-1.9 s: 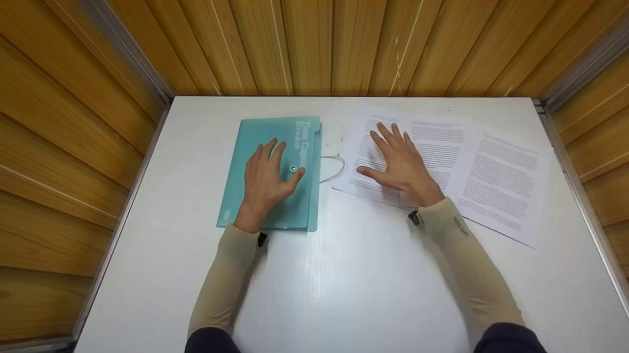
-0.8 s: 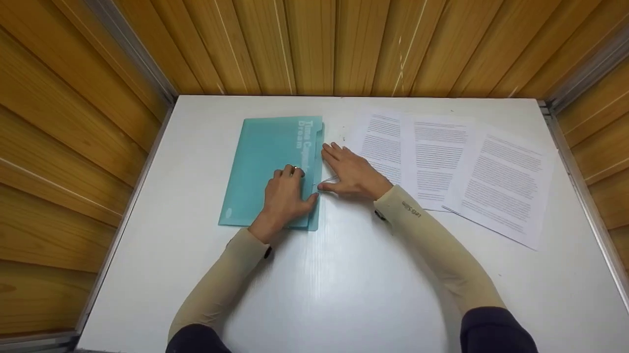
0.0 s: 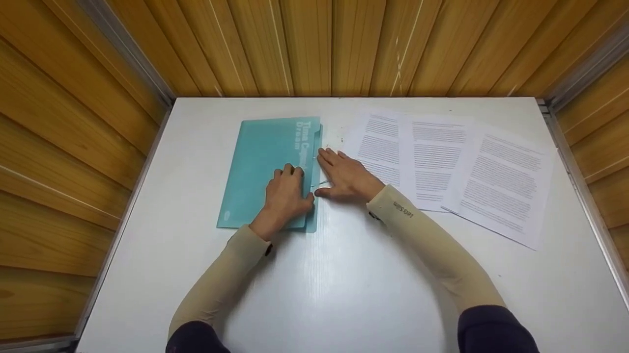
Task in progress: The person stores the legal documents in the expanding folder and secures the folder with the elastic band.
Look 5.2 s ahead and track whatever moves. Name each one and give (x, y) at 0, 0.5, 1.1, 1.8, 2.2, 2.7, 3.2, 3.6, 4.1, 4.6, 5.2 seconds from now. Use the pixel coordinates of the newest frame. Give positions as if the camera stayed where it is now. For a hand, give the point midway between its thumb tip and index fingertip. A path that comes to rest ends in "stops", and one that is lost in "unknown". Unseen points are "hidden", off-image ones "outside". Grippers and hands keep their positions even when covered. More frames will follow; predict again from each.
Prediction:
left hand: (312, 186) (305, 184) (290, 180) (276, 173) (265, 166) (259, 166) (250, 164) (246, 162) (248, 162) (251, 163) (255, 164)

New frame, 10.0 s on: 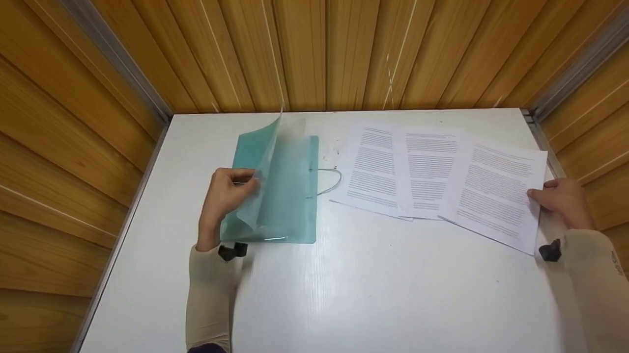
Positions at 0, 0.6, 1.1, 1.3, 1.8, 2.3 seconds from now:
white printed document: hidden (493, 190) (489, 184) (488, 177) (480, 172) hidden

